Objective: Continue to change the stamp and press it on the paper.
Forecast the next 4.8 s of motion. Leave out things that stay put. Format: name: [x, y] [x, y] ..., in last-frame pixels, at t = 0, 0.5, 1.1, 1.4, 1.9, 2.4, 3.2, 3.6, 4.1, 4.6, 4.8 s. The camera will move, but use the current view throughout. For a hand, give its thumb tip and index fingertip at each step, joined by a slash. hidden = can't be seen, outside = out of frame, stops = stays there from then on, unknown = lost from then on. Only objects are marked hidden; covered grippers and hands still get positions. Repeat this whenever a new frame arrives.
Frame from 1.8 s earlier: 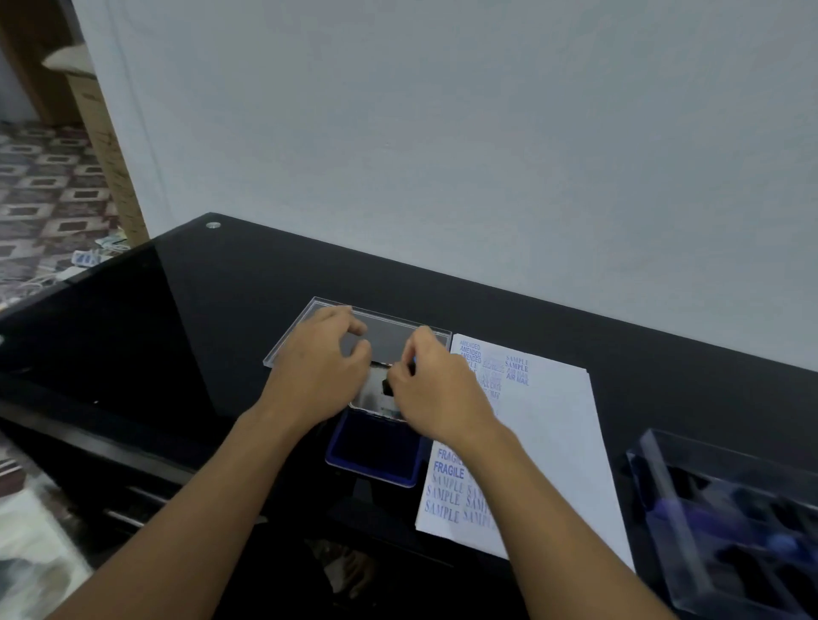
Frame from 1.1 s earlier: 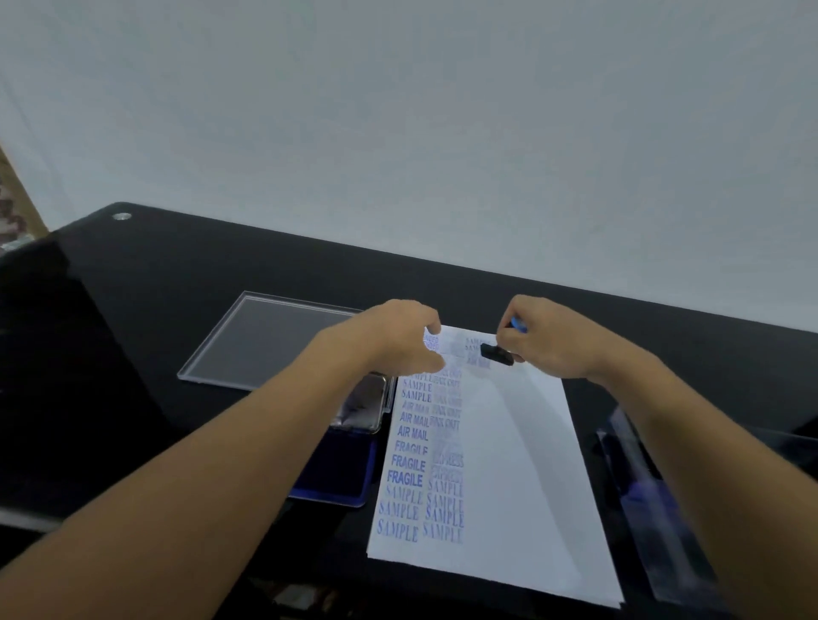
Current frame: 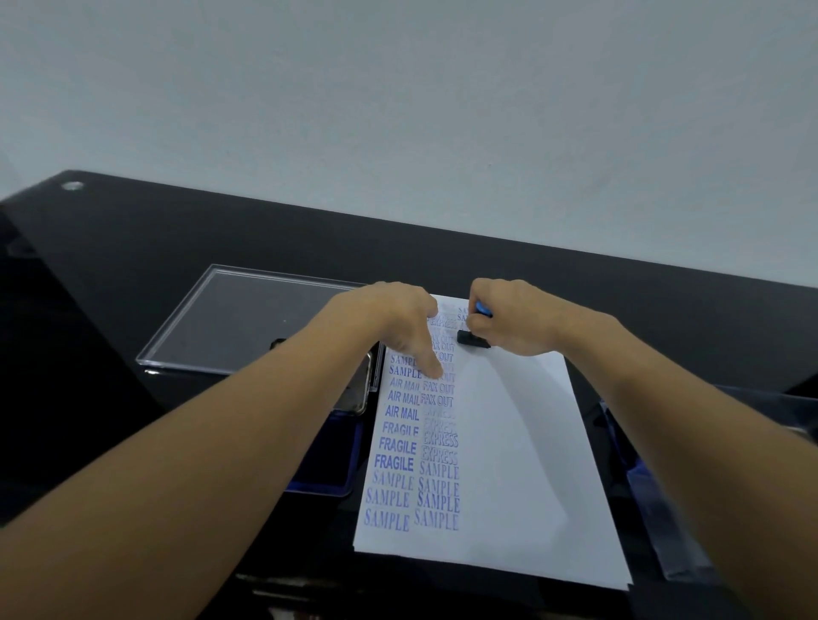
black AIR MAIL stamp with light blue cap: [477, 329] [471, 335] [466, 337] [465, 337] [464, 340] [463, 339] [462, 339] hidden hidden hidden hidden

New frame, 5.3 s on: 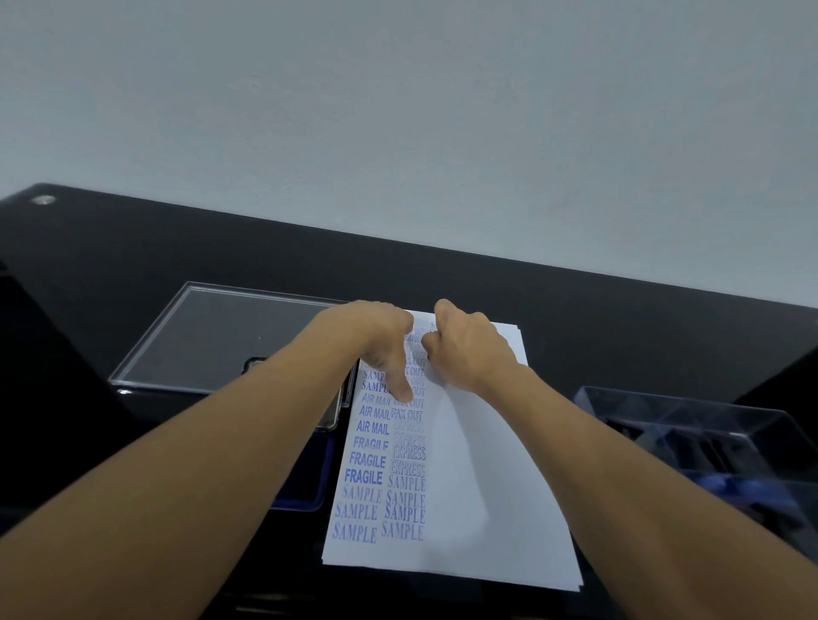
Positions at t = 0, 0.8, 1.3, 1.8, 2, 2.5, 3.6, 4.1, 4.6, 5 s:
black AIR MAIL stamp with light blue cap: hidden [433, 353] [490, 313] [528, 330] [558, 367] [680, 437] [642, 426] [646, 455] stops
left hand: [407, 400]/[405, 331] [407, 399]/[405, 330] [406, 397]/[405, 330] [413, 396]/[403, 327] [431, 397]/[413, 366] [535, 465]/[512, 426] [631, 440]/[611, 380] [620, 440]/[603, 375] [604, 433]/[595, 382] [648, 480]/[626, 426]
right hand: [432, 336]/[443, 335] [433, 336]/[445, 335] [492, 300]/[494, 308] [535, 326]/[533, 326] [571, 364]/[572, 372] [717, 441]/[699, 441] [679, 433]/[700, 430] [795, 398]/[782, 411] [790, 429]/[779, 446] [736, 510]/[717, 520]

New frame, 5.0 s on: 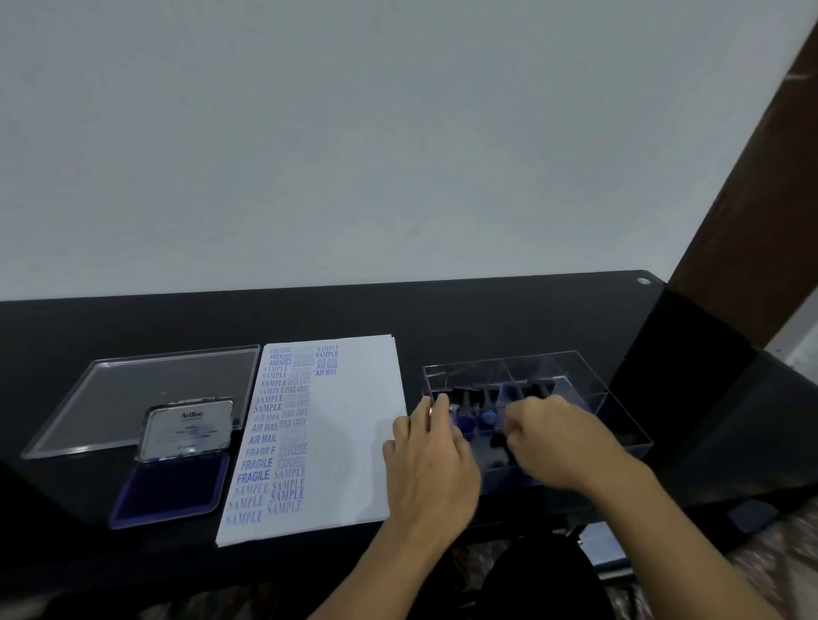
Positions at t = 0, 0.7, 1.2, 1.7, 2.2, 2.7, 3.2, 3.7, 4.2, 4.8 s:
black FRAGILE stamp with dark blue cap: [506, 453] [499, 456] [497, 451] [496, 412] [337, 387] [178, 397] [115, 426] hidden hidden hidden
left hand: [452, 419]/[443, 386] [455, 442]/[449, 421] [433, 424]/[429, 390] [368, 400]/[366, 371] [246, 397]/[256, 377] [110, 413]/[119, 388] [85, 453]/[92, 425] [94, 477]/[81, 446] stops
right hand: [514, 424]/[508, 436] [503, 442]/[507, 447] [503, 439]/[500, 451] [501, 392]/[499, 403] [364, 371]/[367, 377] [214, 383]/[230, 381] [153, 407]/[163, 415] [116, 461]/[137, 452] [111, 468]/[125, 457] [113, 466]/[127, 457]

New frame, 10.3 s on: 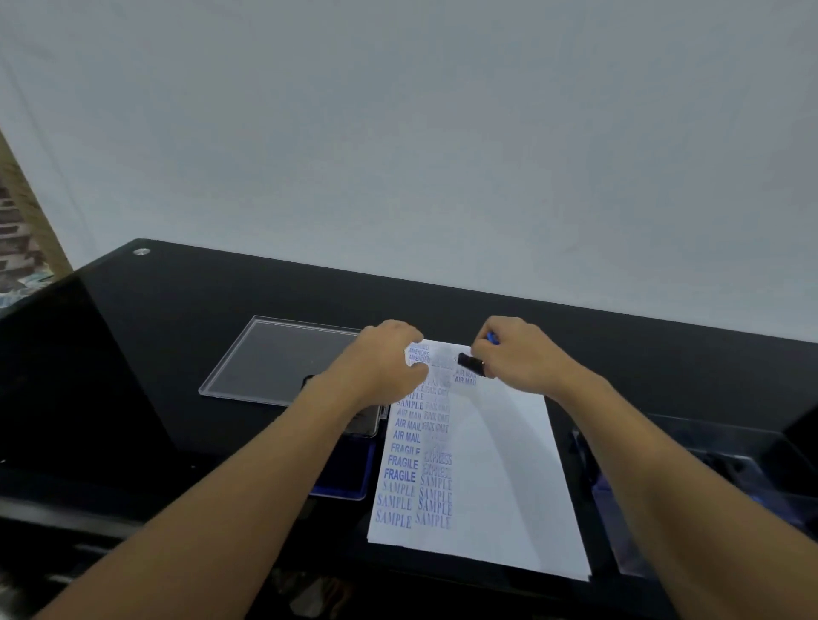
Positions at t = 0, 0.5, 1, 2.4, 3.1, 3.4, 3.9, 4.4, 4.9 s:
black FRAGILE stamp with dark blue cap: [478, 357] [473, 370] [468, 374] [461, 385] [459, 385] [460, 385] [476, 355] [493, 348] [487, 349]
left hand: [424, 363]/[420, 330] [441, 417]/[428, 356] [440, 418]/[428, 358] [439, 419]/[427, 360] [439, 420]/[427, 360] [440, 418]/[427, 361] [440, 418]/[428, 358] [440, 417]/[429, 357] [429, 353]/[418, 330]
right hand: [478, 343]/[479, 354] [471, 357]/[477, 367] [462, 361]/[472, 368] [464, 364]/[473, 374] [462, 364]/[471, 367] [463, 372]/[475, 378] [477, 337]/[487, 352] [492, 329]/[504, 342] [486, 332]/[491, 340]

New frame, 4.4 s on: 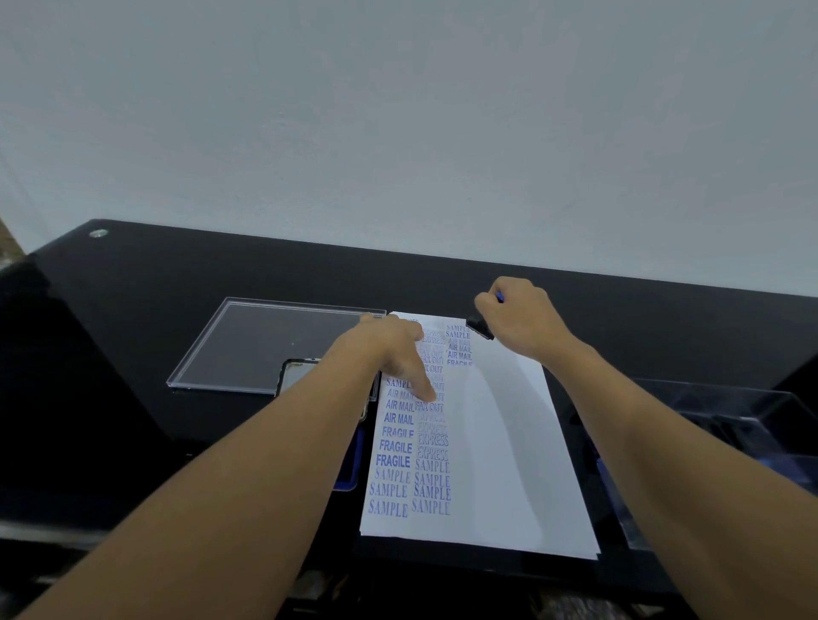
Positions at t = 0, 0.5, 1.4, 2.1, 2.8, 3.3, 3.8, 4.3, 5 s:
black FRAGILE stamp with dark blue cap: [487, 318] [480, 321] [319, 400] [279, 406] hidden hidden hidden hidden hidden
left hand: [433, 395]/[419, 332] [418, 328]/[406, 304] [240, 421]/[233, 387] stops
right hand: [486, 298]/[499, 312] [479, 302]/[485, 310] [302, 371]/[328, 386] [269, 394]/[289, 404] [268, 408]/[281, 409] stops

